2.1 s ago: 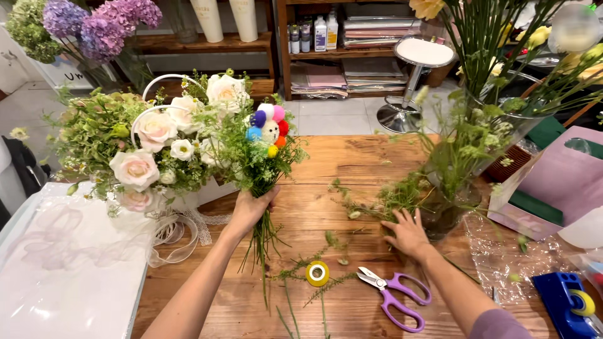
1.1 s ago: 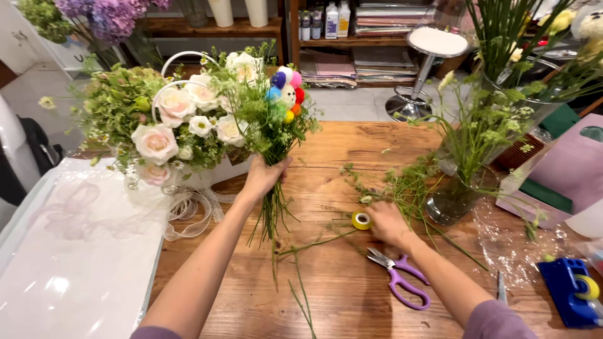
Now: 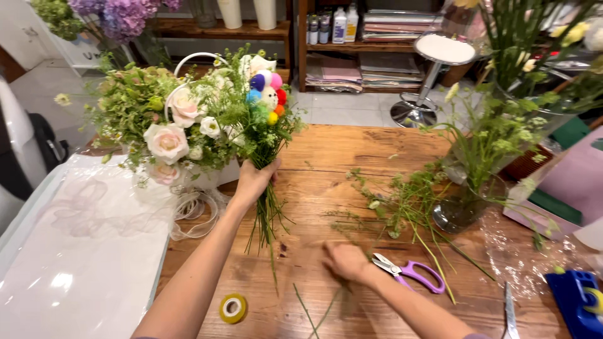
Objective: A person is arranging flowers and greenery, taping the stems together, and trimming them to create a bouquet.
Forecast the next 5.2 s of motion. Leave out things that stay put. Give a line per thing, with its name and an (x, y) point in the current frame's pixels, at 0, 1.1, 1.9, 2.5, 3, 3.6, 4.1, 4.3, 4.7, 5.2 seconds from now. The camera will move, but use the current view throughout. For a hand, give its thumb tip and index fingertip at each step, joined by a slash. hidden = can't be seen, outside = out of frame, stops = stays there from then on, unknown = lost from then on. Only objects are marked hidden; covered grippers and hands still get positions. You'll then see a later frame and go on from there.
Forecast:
greenery bouquet with rainbow pom-pom flower: (261, 134) (284, 133) (286, 162) (304, 178) (288, 226) (309, 242) (318, 232) (319, 231) (317, 238) (320, 242)
purple-handled scissors: (407, 273) (407, 273) (452, 302) (470, 319) outside (471, 338) (491, 313) (485, 306) (474, 293) (466, 293)
left hand: (280, 158)/(275, 181) (301, 163)/(295, 180) (310, 184)/(310, 198) (343, 191)/(340, 212) (323, 206)/(336, 212) (338, 222)/(341, 215) (350, 218)/(364, 215) (352, 218)/(369, 225) (351, 222)/(348, 235) (352, 224)/(347, 234)
right hand: (322, 261)/(328, 248) (354, 239)/(353, 236) (418, 261)/(421, 249) (439, 291)/(434, 277) (454, 276)/(431, 275) (402, 284)/(381, 292) (417, 262)/(391, 281) (421, 256)/(393, 275) (416, 251)/(394, 269) (397, 271)/(406, 282)

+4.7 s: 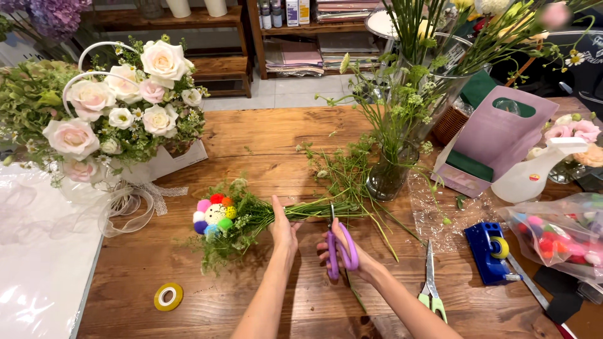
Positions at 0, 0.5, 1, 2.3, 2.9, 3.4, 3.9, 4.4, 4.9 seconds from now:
greenery bouquet with rainbow pom-pom flower: (247, 217) (255, 220) (262, 226) (259, 211) (263, 212) (250, 175) (264, 177) (269, 175) (262, 147)
purple-handled scissors: (338, 243) (342, 247) (351, 253) (350, 243) (352, 239) (343, 247) (351, 256) (310, 287) (310, 287)
left hand: (275, 197)/(282, 211) (281, 200)/(284, 211) (286, 207)/(292, 223) (278, 197)/(286, 211) (287, 199)/(291, 217) (286, 178)/(298, 190) (256, 203)/(286, 201) (285, 206)/(282, 197) (247, 173)/(247, 161)
right hand: (337, 218)/(323, 238) (324, 239)/(332, 248) (337, 253)/(340, 253) (337, 233)/(336, 249) (335, 224)/(338, 238) (328, 246)/(332, 244) (346, 258)/(354, 241) (266, 213)/(268, 215) (239, 187)/(251, 182)

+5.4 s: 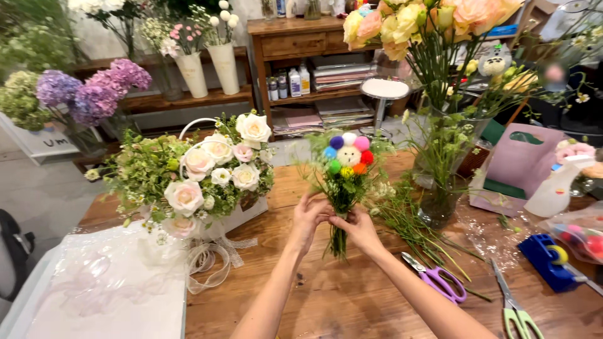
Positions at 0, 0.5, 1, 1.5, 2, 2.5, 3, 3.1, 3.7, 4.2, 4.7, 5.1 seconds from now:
greenery bouquet with rainbow pom-pom flower: (345, 182) (350, 185) (344, 183) (339, 187) (336, 188) (331, 188) (338, 192) (339, 195) (339, 195) (337, 192) (335, 190) (323, 190)
left hand: (329, 203)/(325, 195) (334, 199)/(333, 197) (336, 210)/(329, 189) (328, 206)/(326, 194) (322, 202)/(322, 200) (324, 199)/(318, 182) (325, 198)/(319, 187) (326, 201)/(320, 191) (318, 208)/(314, 194) (323, 207)/(320, 195) (315, 206)/(314, 196) (340, 219)/(331, 220)
right hand: (326, 217)/(332, 207) (326, 215)/(344, 217) (326, 222)/(341, 219) (325, 225)/(335, 217) (325, 230)/(337, 224) (322, 227)/(327, 211) (335, 216)/(338, 207) (339, 223)/(331, 213) (336, 222)/(345, 208) (332, 214)/(348, 202) (325, 208)/(337, 207) (345, 210)/(338, 190)

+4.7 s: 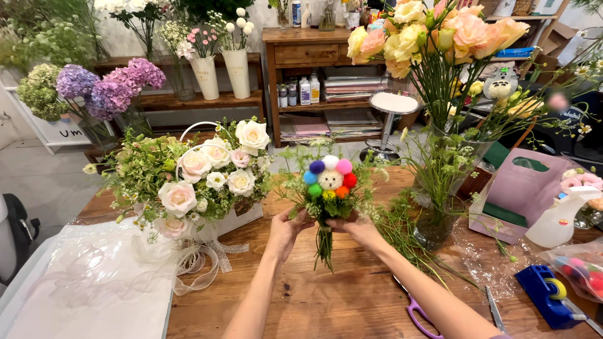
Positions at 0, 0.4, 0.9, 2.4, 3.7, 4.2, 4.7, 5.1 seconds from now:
left hand: (306, 216)/(307, 206) (329, 231)/(321, 231) (330, 224)/(320, 231) (336, 235)/(327, 233) (309, 207)/(308, 202) (313, 212)/(314, 205) (333, 252)/(327, 234) (332, 249)/(326, 243)
right hand: (314, 219)/(328, 219) (335, 223)/(330, 202) (341, 205)/(337, 190) (360, 204)/(364, 202) (310, 225)/(316, 235) (325, 228)/(322, 229) (323, 225)/(333, 231) (311, 231)/(322, 223)

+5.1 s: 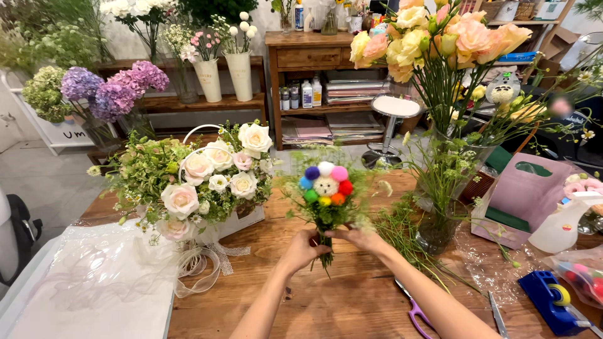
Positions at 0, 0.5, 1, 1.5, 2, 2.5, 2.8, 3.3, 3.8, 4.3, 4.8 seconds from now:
greenery bouquet with rainbow pom-pom flower: (325, 206) (317, 205) (324, 215) (340, 199) (345, 195) (347, 192) (338, 201) (339, 199) (340, 202) stops
left hand: (334, 252)/(327, 246) (328, 247)/(321, 245) (300, 225)/(300, 210) (303, 192)/(296, 188) (304, 187)/(300, 183) (320, 232)/(323, 248) (314, 228)/(317, 249) (324, 231)/(317, 249) (326, 236)/(320, 252) (325, 237)/(316, 255) (323, 236)/(321, 257)
right hand: (313, 233)/(324, 226) (311, 240)/(315, 224) (313, 242)/(314, 240) (322, 232)/(325, 229) (338, 232)/(341, 229) (321, 218)/(325, 226) (312, 220)/(324, 239) (321, 226)/(338, 234) (325, 228)/(321, 233) (323, 231)/(318, 236) (321, 232)/(316, 237)

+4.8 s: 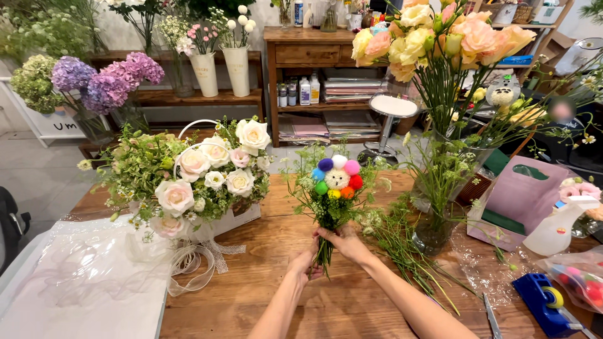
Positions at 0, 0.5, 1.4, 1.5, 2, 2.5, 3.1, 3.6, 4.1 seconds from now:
greenery bouquet with rainbow pom-pom flower: (334, 202) (333, 200) (339, 197) (340, 203) (343, 213) (345, 211) (346, 204) stops
left hand: (319, 234)/(316, 255) (318, 234)/(313, 251) (326, 214)/(317, 203) (323, 214)/(314, 204) (310, 194)/(303, 185) (298, 191)/(300, 183) (326, 205)/(322, 192) (322, 213)/(320, 208) (325, 216)/(326, 215)
right hand: (318, 229)/(313, 235) (303, 222)/(316, 240) (310, 221)/(316, 214) (305, 222)/(314, 218) (313, 237)/(321, 247) (319, 236)/(323, 239) (323, 232)/(320, 230) (316, 228)/(313, 232) (328, 224)/(316, 244)

